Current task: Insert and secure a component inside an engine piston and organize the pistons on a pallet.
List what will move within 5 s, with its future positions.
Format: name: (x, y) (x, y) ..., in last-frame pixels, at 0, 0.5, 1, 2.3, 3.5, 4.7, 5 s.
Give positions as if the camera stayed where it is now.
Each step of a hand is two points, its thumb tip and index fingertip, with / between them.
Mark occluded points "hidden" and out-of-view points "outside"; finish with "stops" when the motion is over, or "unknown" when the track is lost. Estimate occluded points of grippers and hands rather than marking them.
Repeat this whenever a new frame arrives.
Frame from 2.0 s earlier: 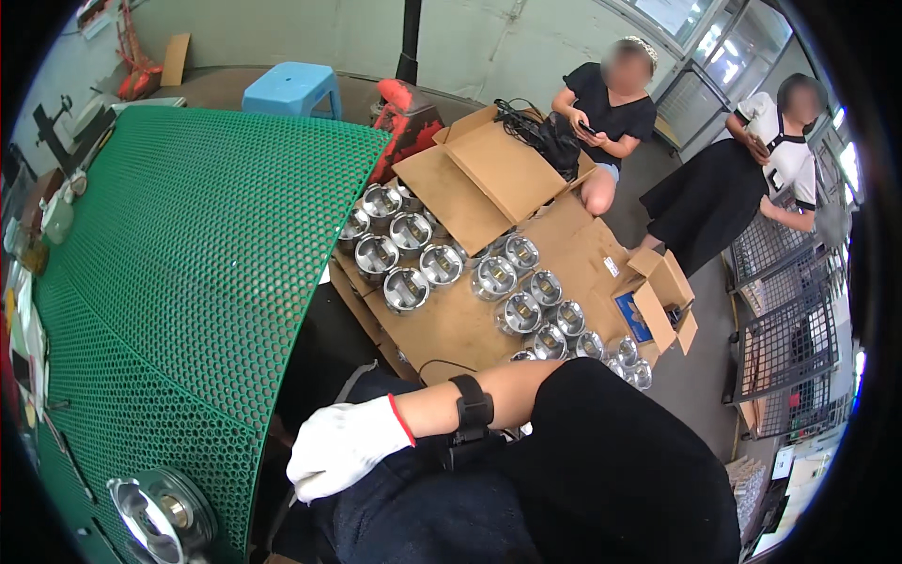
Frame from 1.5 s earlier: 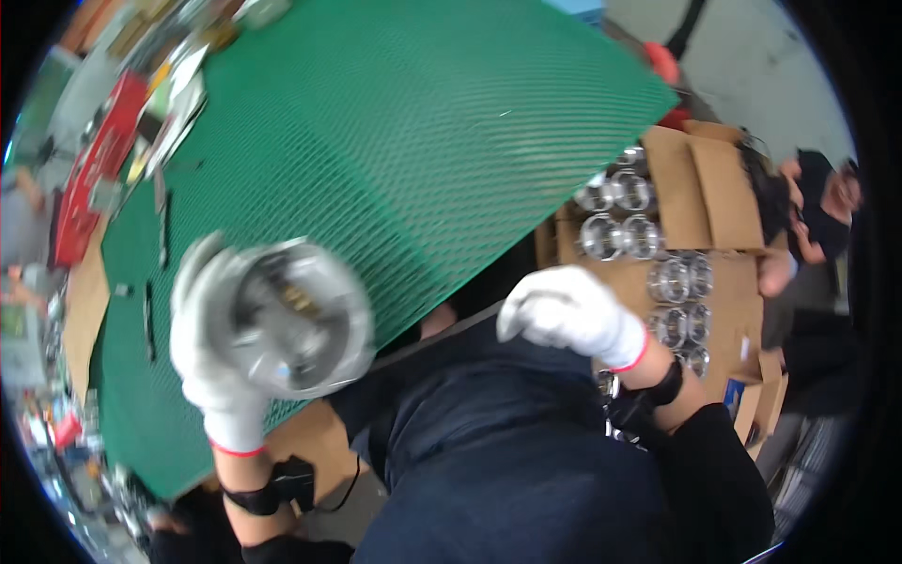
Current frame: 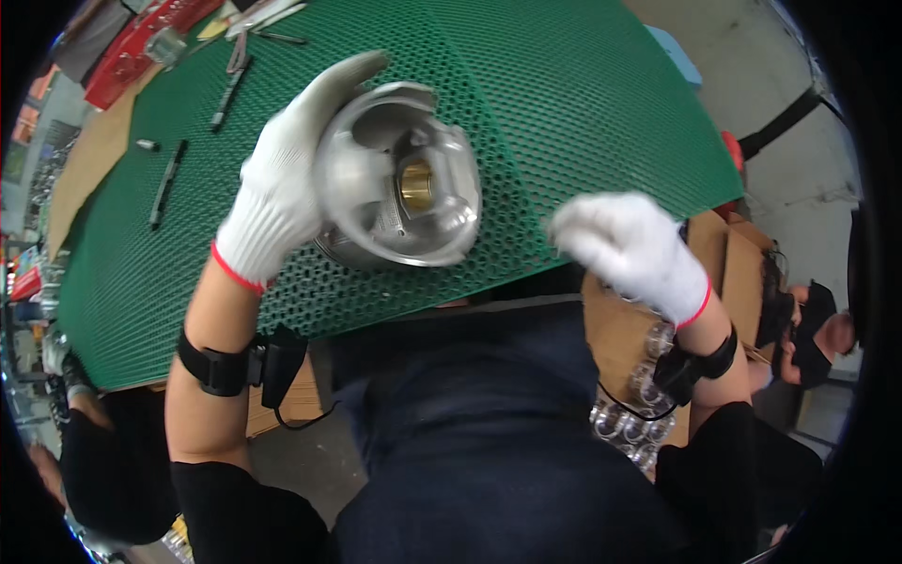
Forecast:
aluminium engine piston: (397, 178) (341, 191) (125, 264) hidden (97, 296) stops
aluminium engine piston: hidden hidden hidden (626, 281) (675, 382) (267, 176) (267, 299)
aluminium engine piston: (660, 296) (660, 296) (660, 296) (660, 296) (726, 300) (384, 69) (384, 69)
thin metal deburring tool: hidden (542, 113) (542, 113) (542, 113) (542, 113) (532, 114) (566, 133)
left hand: (367, 137)/(374, 70) (340, 327)/(337, 271) (128, 285)/(110, 266) (508, 284)/(487, 219) (578, 502)/(639, 446) (297, 269)/(285, 225) (313, 351)/(301, 320)
right hand: (555, 239)/(550, 226) (769, 239)/(795, 272) (782, 474)/(786, 434) (618, 286)/(633, 274) (699, 363)/(704, 323) (563, 134)/(543, 105) (585, 155)/(561, 129)

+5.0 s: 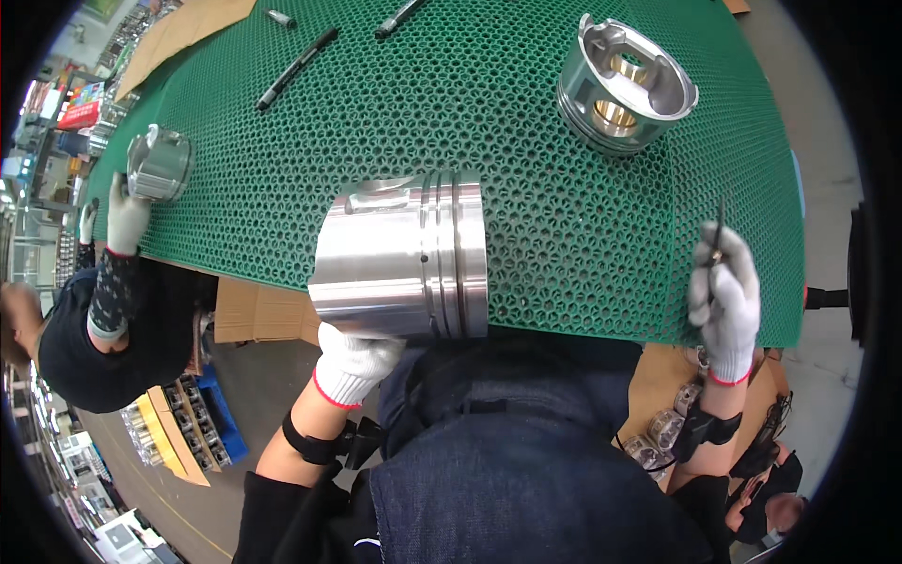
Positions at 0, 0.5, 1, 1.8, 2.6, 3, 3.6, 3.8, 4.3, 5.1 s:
aluminium engine piston: (400, 257) (423, 266) (401, 178) (571, 303) (588, 264) (448, 196) (550, 222) (600, 319) (610, 275) (183, 134)
thin metal deburring tool: (719, 237) (705, 288) (706, 287) (636, 333) (578, 349) (613, 347) (661, 344) (651, 317) (616, 341) (722, 263)
left hand: (393, 310)/(396, 275) (372, 272)/(401, 219) (397, 254)/(374, 217) (588, 305)/(641, 252) (627, 210)/(658, 185) (475, 285)/(386, 153) (544, 205)/(568, 130) (606, 299)/(667, 260) (654, 242)/(674, 211) (394, 346)/(422, 256)
right hand: (720, 262)/(710, 224) (710, 304)/(691, 286) (715, 299)/(696, 255) (645, 346)/(634, 327) (623, 361)/(630, 353) (675, 364)/(657, 350) (660, 346)/(634, 353) (654, 331)/(639, 334) (626, 352)/(647, 350) (714, 266)/(717, 267)

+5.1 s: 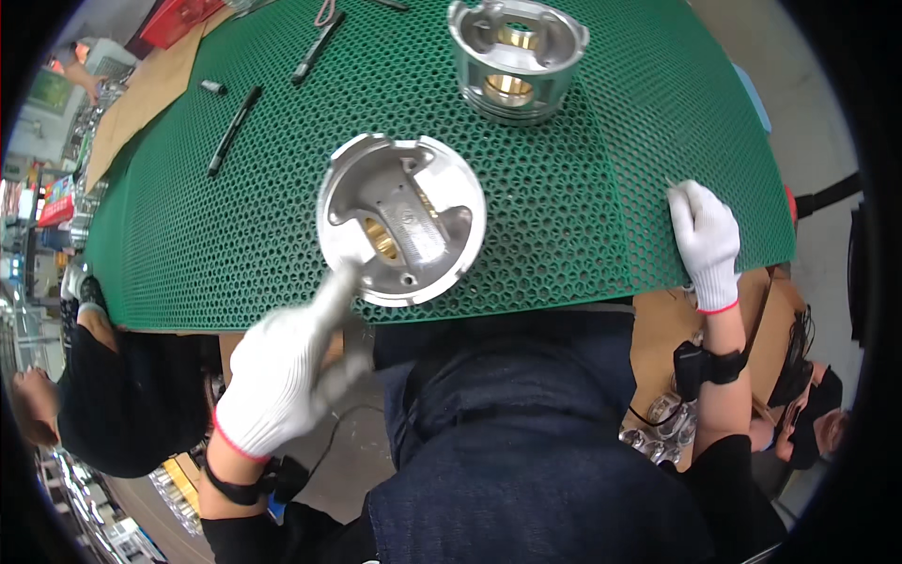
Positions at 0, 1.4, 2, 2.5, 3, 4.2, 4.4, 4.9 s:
aluminium engine piston: (516, 56) (385, 117) (386, 274) (375, 231) (522, 282) (394, 189) (360, 177) (430, 167)
thin metal deburring tool: (674, 188) (662, 200) (671, 202) (680, 203) (555, 262) (567, 318) (564, 302) (632, 292)
left hand: (350, 363)/(345, 273) (380, 177)/(369, 145) (371, 324)/(364, 296) (342, 208)/(313, 162) (501, 270)/(528, 205) (404, 160)/(408, 113) (334, 203)/(306, 145) (390, 163)/(401, 112)
right hand: (668, 194)/(672, 194) (661, 204)/(667, 201) (678, 191)/(680, 182) (678, 209)/(679, 204) (566, 277)/(558, 288) (586, 336)/(590, 330) (584, 319)/(574, 300) (653, 312)/(620, 301)

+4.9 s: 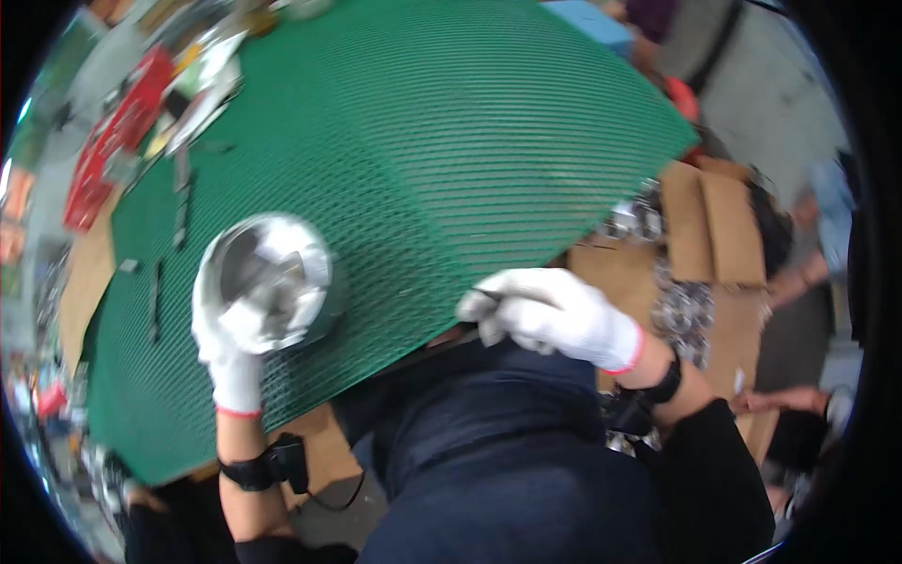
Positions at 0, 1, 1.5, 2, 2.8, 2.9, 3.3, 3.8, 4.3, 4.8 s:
aluminium engine piston: (273, 282) (377, 271) (260, 319) (152, 360) (131, 401) stops
aluminium engine piston: (606, 215) (606, 215) (606, 215) (606, 215) hidden hidden hidden (662, 372) (355, 228) (322, 253)
aluminium engine piston: (635, 215) (635, 215) (635, 215) (635, 215) hidden hidden hidden (696, 269) (274, 150) (247, 192)
thin metal deburring tool: (479, 299) (417, 319) (439, 164) (439, 164) (439, 164) (439, 164) (439, 164) (439, 164) (439, 164) (445, 157)
left hand: (247, 292)/(239, 249) (343, 223)/(359, 178) (283, 448)/(244, 382) (113, 380)/(120, 363) (382, 370)/(343, 304) (381, 373)/(340, 309) (408, 380)/(349, 319) (374, 401)/(341, 338) (300, 452)/(272, 415) (307, 311)/(301, 278)
right hand: (500, 309)/(469, 313) (430, 316)/(440, 303) (493, 169)/(465, 122) (653, 265)/(662, 246) (605, 245)/(615, 235) (603, 250)/(613, 240) (603, 272)/(609, 258) (691, 343)/(681, 314) (307, 216)/(278, 194) (431, 154)/(423, 128)

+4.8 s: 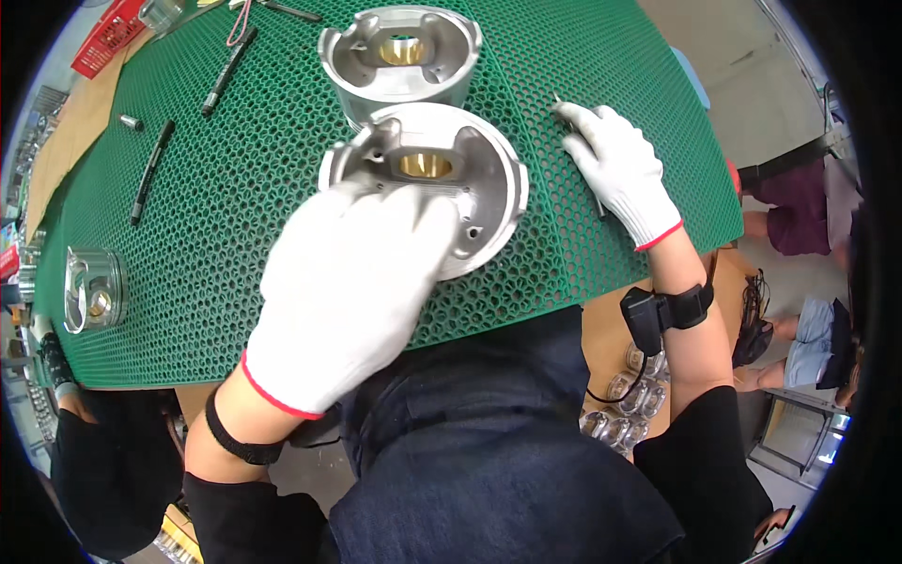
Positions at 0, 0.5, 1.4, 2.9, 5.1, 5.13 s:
aluminium engine piston: (426, 186) (310, 312) (356, 270) (352, 254) (224, 274) (186, 280)
thin metal deburring tool: (579, 152) (605, 151) (578, 284) (525, 338) hidden hidden
left hand: (415, 254)/(429, 214) (316, 354)/(306, 332) (330, 258)/(304, 182) (380, 352)/(233, 202) (310, 350)/(288, 309) (264, 332)/(241, 293)
right hand: (564, 141)/(563, 112) (618, 163)/(601, 120) (595, 295)/(561, 273) (540, 359)/(504, 337) (607, 191)/(605, 182) (604, 197)/(603, 188)

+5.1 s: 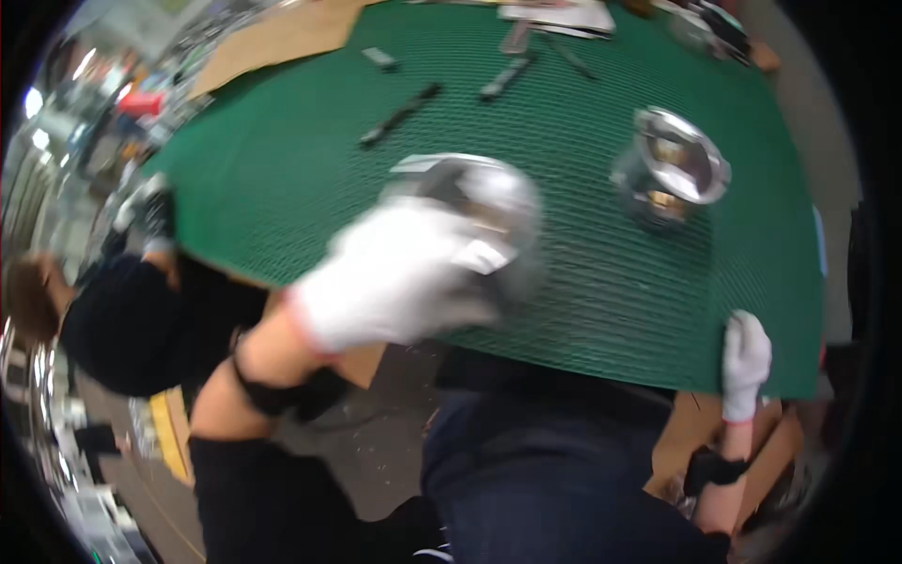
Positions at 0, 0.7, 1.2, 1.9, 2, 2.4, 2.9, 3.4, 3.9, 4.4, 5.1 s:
aluminium engine piston: (468, 228) (262, 163) (262, 163) (262, 163) (262, 163) (262, 163) (262, 163) (262, 163) hidden hidden hidden
aluminium engine piston: (669, 166) (669, 163) (505, 286) (581, 304) (545, 292) (633, 346) (670, 369) (654, 308) (561, 258) (537, 258) (692, 365)
thin metal deburring tool: hidden (721, 313) (726, 319) (711, 311) (693, 299) (703, 293) (685, 361) (651, 373) (672, 356) (676, 381) (691, 360)
left hand: (478, 307)/(483, 266) (644, 189)/(674, 163) (493, 325)/(485, 294) (530, 335)/(548, 286) (517, 293)/(501, 208) (614, 322)/(655, 266) (649, 351)/(693, 315) (684, 257)/(696, 236) (560, 240)/(558, 189) (522, 270)/(506, 188) (685, 339)/(719, 303)
right hand: (734, 321)/(736, 314) (720, 319)/(725, 319) (726, 324)/(730, 320) (715, 319)/(717, 325) (700, 311)/(703, 325) (705, 312)/(713, 321) (686, 378)/(679, 378) (659, 380)/(677, 379) (683, 373)/(673, 376) (684, 391)/(666, 385) (695, 371)/(688, 371)

